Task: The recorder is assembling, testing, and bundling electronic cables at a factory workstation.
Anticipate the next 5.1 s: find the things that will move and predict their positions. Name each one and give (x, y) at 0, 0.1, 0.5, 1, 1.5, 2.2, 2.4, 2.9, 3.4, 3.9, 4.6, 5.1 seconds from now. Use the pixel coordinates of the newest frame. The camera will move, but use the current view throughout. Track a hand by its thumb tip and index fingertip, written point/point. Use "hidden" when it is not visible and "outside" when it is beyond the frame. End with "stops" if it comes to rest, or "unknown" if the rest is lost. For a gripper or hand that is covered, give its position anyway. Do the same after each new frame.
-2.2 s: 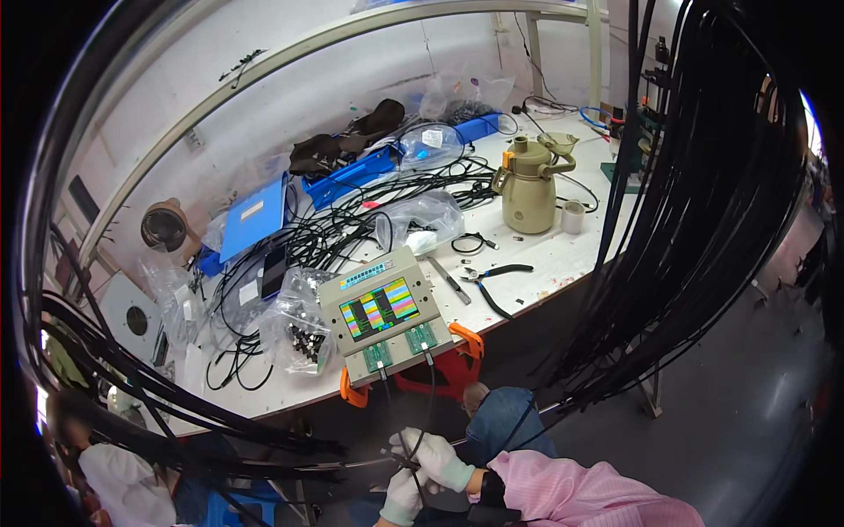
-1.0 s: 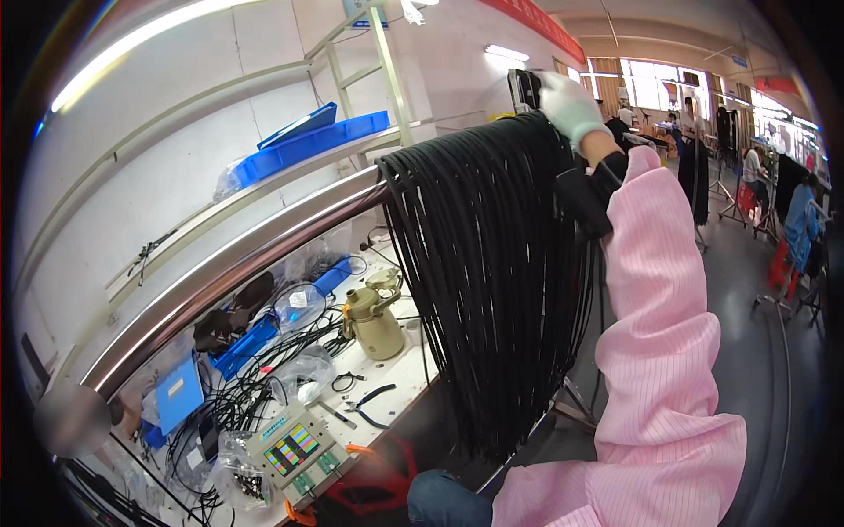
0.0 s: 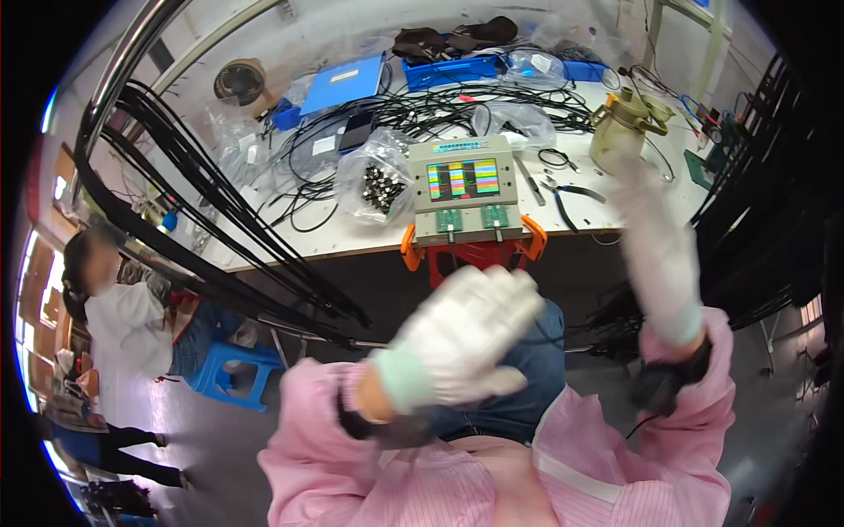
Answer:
black USB cable: (501, 257) (501, 257) (501, 257) (501, 257) (501, 257) (513, 248) (461, 244) (517, 268) (517, 268) (517, 268) (461, 270) (481, 280)
black USB cable: hidden hidden (158, 73) (326, 179) (437, 447) (394, 372) (415, 412) (424, 391) (426, 450) (400, 408) (414, 337) (420, 298)
left hand: (495, 335)/(511, 272) (383, 259)/(353, 176) (117, 93)/(103, 75) (386, 261)/(391, 249) (402, 334)/(424, 330) (438, 237)/(456, 250) (438, 237)/(458, 249) (415, 239)/(439, 250) (418, 263)/(444, 263) (426, 246)/(438, 261) (446, 242)/(456, 258) (444, 242)/(453, 257)
right hand: (631, 227)/(622, 185) (708, 200)/(700, 169) (625, 220)/(607, 198) (461, 334)/(444, 338) (449, 342)/(442, 356) (528, 239)/(525, 230) (538, 233)/(526, 231) (550, 231)/(528, 227) (486, 300)/(462, 295) (473, 330)/(465, 317) (483, 290)/(478, 278) (574, 218)/(583, 207)

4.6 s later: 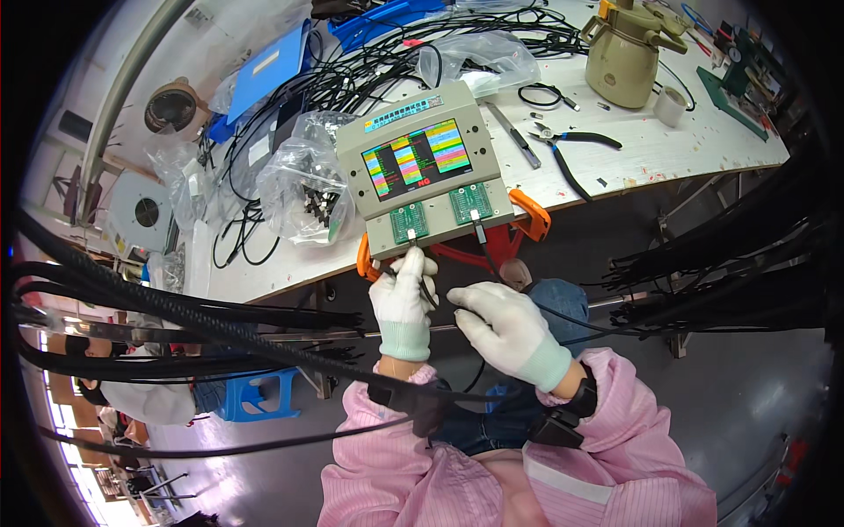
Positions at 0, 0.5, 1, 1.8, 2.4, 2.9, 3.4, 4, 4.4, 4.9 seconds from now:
black USB cable: (433, 296) (464, 301) (480, 322) (329, 306) (320, 292) (310, 288) (305, 282) (306, 274) (328, 293) (359, 319)
black USB cable: (396, 385) (395, 331) (374, 410) (310, 345) (302, 402) (296, 348) (298, 436) (290, 394) (283, 391) (299, 417)
black and blue cutting pliers: (559, 142) (559, 142) (567, 136) (404, 288) (391, 284) (374, 279) (362, 277) (354, 273) (341, 250) (388, 202)
left hand: (410, 253)/(429, 268) (408, 252)/(426, 267) (425, 286)/(449, 293) (352, 298)/(343, 293) (339, 294)/(328, 287) (329, 289)/(316, 279) (320, 283)/(310, 274) (316, 275)/(304, 268) (305, 252)/(303, 252) (350, 281)/(353, 284)
right hand: (469, 313)/(459, 297) (580, 185)/(590, 165) (575, 155)/(594, 142) (433, 327)/(409, 268) (417, 320)/(393, 271) (389, 313)/(373, 272) (372, 302)/(364, 274) (368, 308)/(370, 261) (355, 283)/(361, 273) (391, 228)/(395, 204)

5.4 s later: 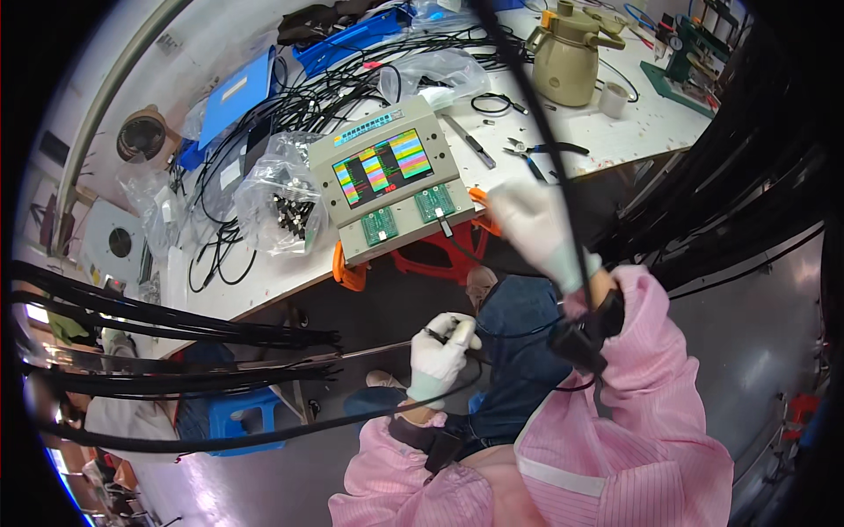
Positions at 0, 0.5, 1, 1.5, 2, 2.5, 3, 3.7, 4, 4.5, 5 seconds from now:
black USB cable: (494, 335) (475, 382) (542, 315) hidden outside hidden (781, 216) (745, 228) hidden hidden hidden
black USB cable: (343, 422) (346, 423) (357, 412) (203, 290) (154, 158) (195, 204) (246, 290) (419, 324) (405, 323) (401, 329) (432, 335)
left hand: (472, 324)/(474, 327) (451, 341)/(457, 343) (450, 361)/(457, 357) (349, 353)/(352, 353) (220, 233)/(228, 213) (347, 299)/(355, 288) (408, 348)/(413, 341) (361, 357)/(371, 342) (350, 353)/(362, 338) (351, 352)/(362, 337) (377, 371)/(382, 353)
right hand: (491, 201)/(494, 198) (456, 258)/(462, 251) (514, 344)/(491, 352) unknown

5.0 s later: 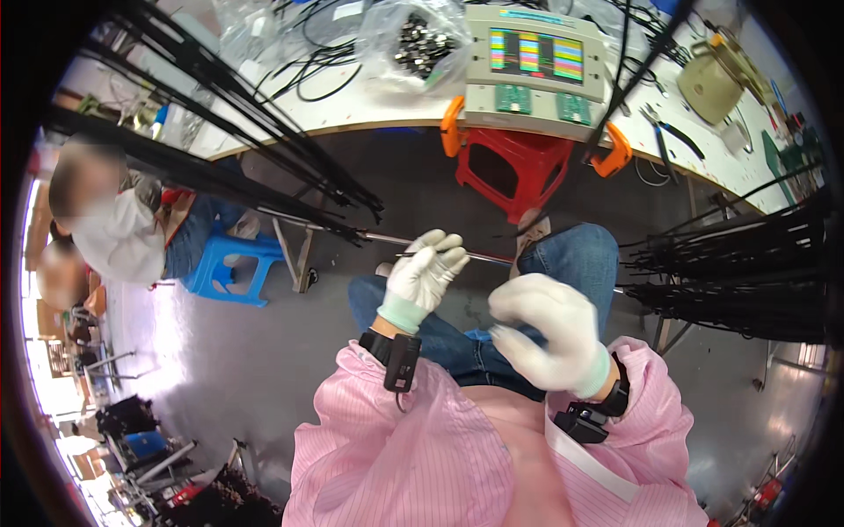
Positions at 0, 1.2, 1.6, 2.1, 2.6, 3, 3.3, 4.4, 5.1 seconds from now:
black USB cable: hidden (602, 326) (557, 361) (586, 347) (553, 386) hidden hidden (354, 409) (354, 409)
left hand: (422, 249)/(435, 233) (361, 316)/(389, 274) (551, 301)/(589, 307) (360, 272)/(371, 297) (253, 345)/(263, 354) (398, 251)/(415, 235) (512, 293)/(516, 278) (436, 369)/(433, 358) (388, 338)/(392, 327)
right hand: (507, 328)/(509, 293) (604, 286)/(577, 274) (607, 341)/(611, 341) (691, 358)/(690, 359) (650, 348)/(656, 349) (603, 243)/(552, 228) (594, 236)/(551, 231) (479, 377)/(478, 366) (249, 187)/(238, 137)

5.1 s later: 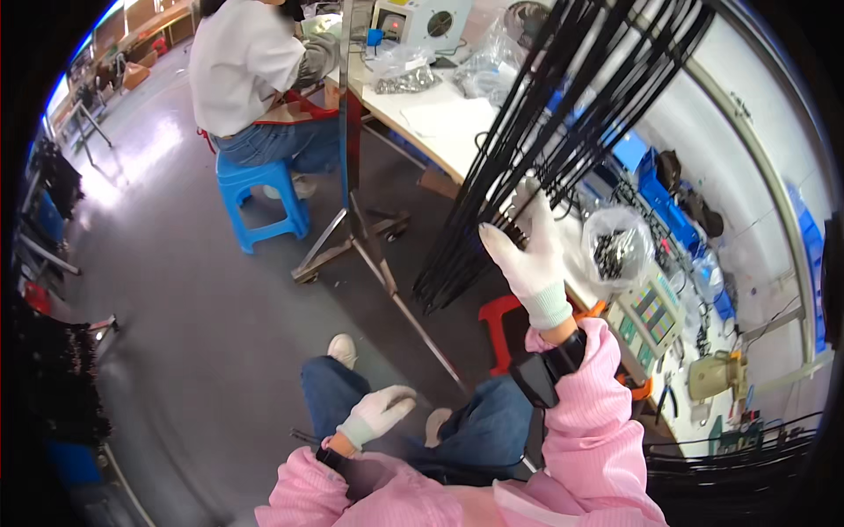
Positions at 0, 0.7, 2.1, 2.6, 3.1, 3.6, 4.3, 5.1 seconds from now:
bundle of black USB cables: (541, 145) (578, 330) (640, 270) (642, 272) (638, 275) (641, 283) (624, 271) (621, 268)
left hand: (410, 403)/(411, 395) (380, 335)/(405, 318) (509, 402)/(528, 407) (511, 398)/(523, 393) (497, 392)/(531, 409) (506, 406)/(528, 414) (503, 407)/(527, 401) (511, 408)/(526, 389)
right hand: (490, 228)/(516, 187) (541, 336)/(536, 368) (536, 370)/(540, 347) (548, 376)/(543, 344) (546, 379)/(539, 357) (529, 404)/(545, 375) (524, 404)/(540, 349) (528, 401)/(538, 319)

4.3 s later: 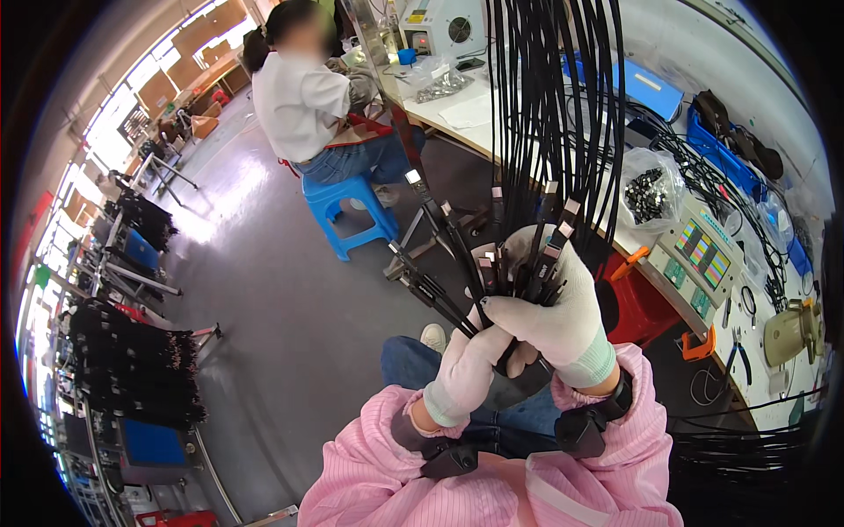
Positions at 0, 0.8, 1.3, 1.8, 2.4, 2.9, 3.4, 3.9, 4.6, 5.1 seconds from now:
bundle of black USB cables: (561, 171) (563, 171) (551, 149) (384, 117) (553, 193) (618, 282) (603, 277) (633, 251) (624, 251) (627, 249)
left hand: (502, 326)/(528, 323) (507, 326)/(527, 311) (481, 329)/(480, 307) (292, 299)/(293, 301) (399, 276)/(418, 281) (454, 317)/(477, 302) (477, 311)/(491, 279) (491, 332)/(505, 339) (482, 352)/(507, 313) (481, 349)/(516, 304)
right hand: (499, 307)/(506, 255) (500, 302)/(505, 233) (497, 314)/(503, 228) (554, 97)/(606, 61) (510, 264)/(509, 274) (560, 311)/(553, 340) (550, 327)/(530, 345) (507, 298)/(502, 285) (505, 281)/(510, 239) (511, 290)/(504, 242)

